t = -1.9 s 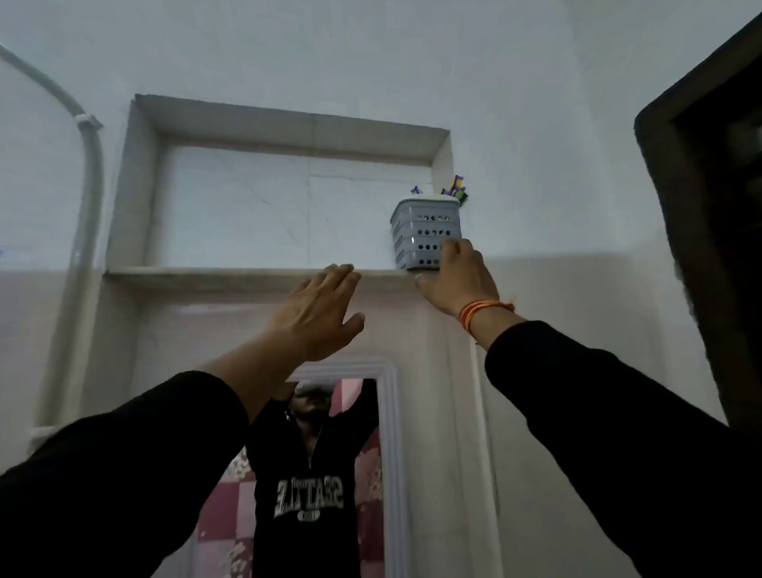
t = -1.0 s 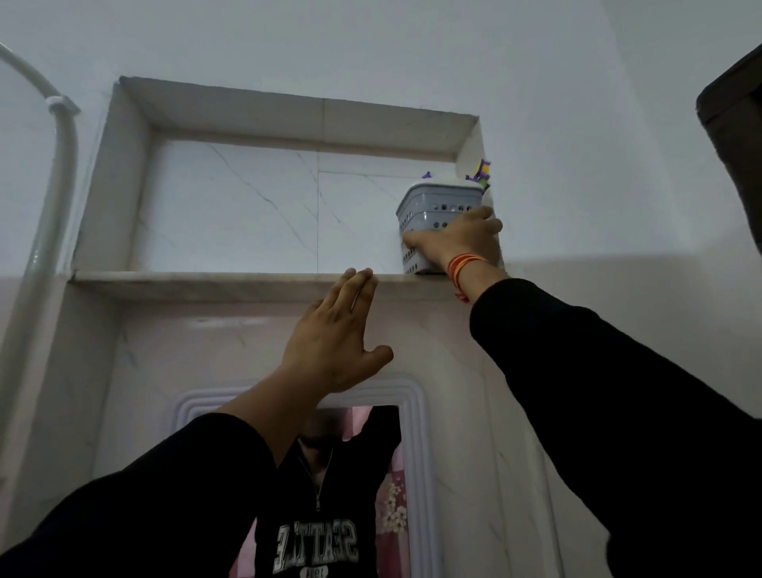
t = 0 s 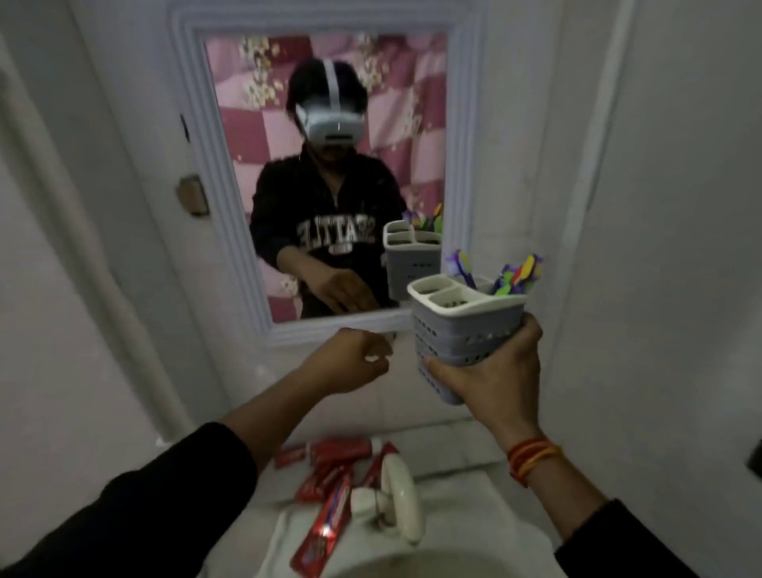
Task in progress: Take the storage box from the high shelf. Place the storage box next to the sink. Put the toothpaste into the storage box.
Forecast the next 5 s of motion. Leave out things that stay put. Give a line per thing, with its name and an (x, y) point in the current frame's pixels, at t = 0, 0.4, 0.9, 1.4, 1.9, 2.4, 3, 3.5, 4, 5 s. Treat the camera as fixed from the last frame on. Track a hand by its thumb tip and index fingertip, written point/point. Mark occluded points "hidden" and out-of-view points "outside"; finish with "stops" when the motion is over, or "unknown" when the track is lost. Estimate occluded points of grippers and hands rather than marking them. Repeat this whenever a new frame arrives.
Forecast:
grey perforated storage box with toothbrushes: (467, 334) (461, 458) (460, 488) stops
small red toothpaste tube: (379, 465) (381, 454) (408, 409) (472, 441) (472, 441) hidden hidden hidden hidden hidden
large red toothpaste tube with white cap: (343, 450) (343, 450) (343, 450) (343, 450) (371, 432) (477, 433) (474, 436) (474, 447) (471, 436) (457, 434)
left hand: (383, 363)/(387, 353) (391, 449)/(378, 440) (419, 411)/(404, 403) (467, 419)/(453, 425) (383, 446)/(386, 427) (474, 448)/(473, 414) (476, 431)/(483, 421) (477, 431)/(472, 408) (467, 428)/(480, 426) (458, 398)/(431, 409)
right hand: (423, 359)/(505, 310) (423, 506)/(491, 448) (426, 547)/(482, 485) (435, 543)/(483, 485) (437, 544)/(482, 484) (433, 532)/(478, 473) (434, 532)/(477, 475) (434, 533)/(478, 474) stops

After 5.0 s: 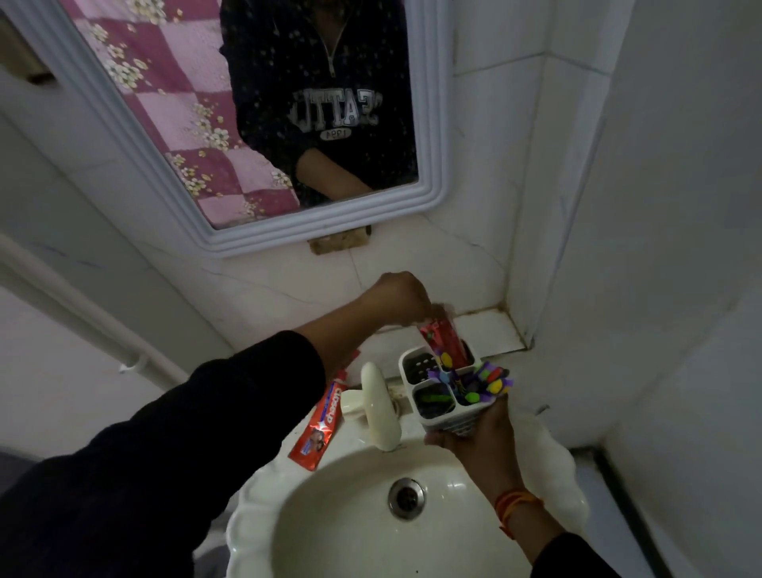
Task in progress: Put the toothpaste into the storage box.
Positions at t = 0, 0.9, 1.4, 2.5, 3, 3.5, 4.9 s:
short squeezed red toothpaste tube: (348, 361) (364, 328) (426, 385) (443, 405) hidden hidden hidden
flat red Closeup toothpaste tube: (319, 427) (319, 427) (319, 427) (336, 361) (420, 384) (432, 399) (432, 399)
narrow red toothpaste tube with lettering: hidden hidden (292, 382) (292, 382) (292, 382) (322, 357) hidden
left hand: (446, 304)/(417, 315) (374, 331)/(366, 322) (431, 357)/(427, 360) (344, 362)/(329, 350) (422, 353)/(427, 333) (353, 344)/(353, 347) (326, 357)/(328, 340)

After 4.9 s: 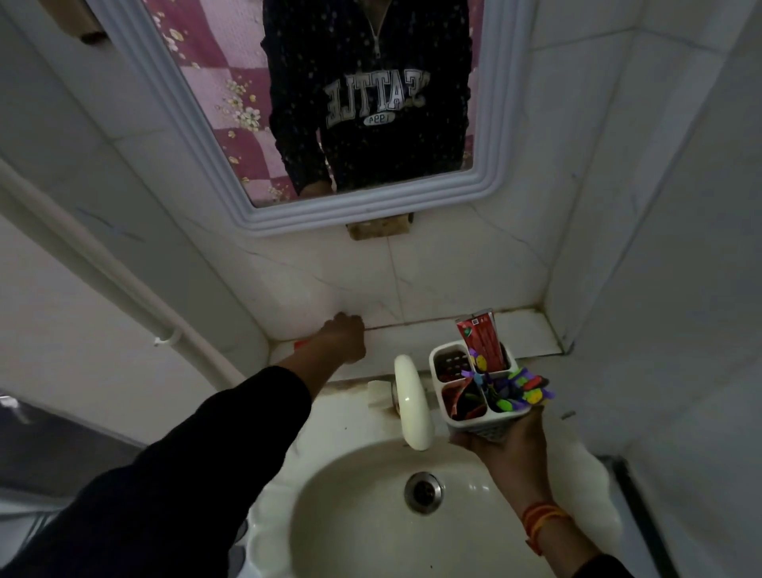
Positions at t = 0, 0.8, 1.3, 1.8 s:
grey perforated storage box with toothbrushes: (479, 389) (478, 389) (480, 391) (511, 327)
thin red toothpaste tube: (312, 342) (428, 327) (444, 360) (444, 360)
left hand: (353, 345)/(354, 328) (430, 330)/(420, 315) (457, 312)/(433, 341) (476, 254)/(475, 287)
right hand: (447, 440)/(500, 383) (446, 441)/(501, 381) (449, 441)/(501, 385) (477, 374)/(529, 330)

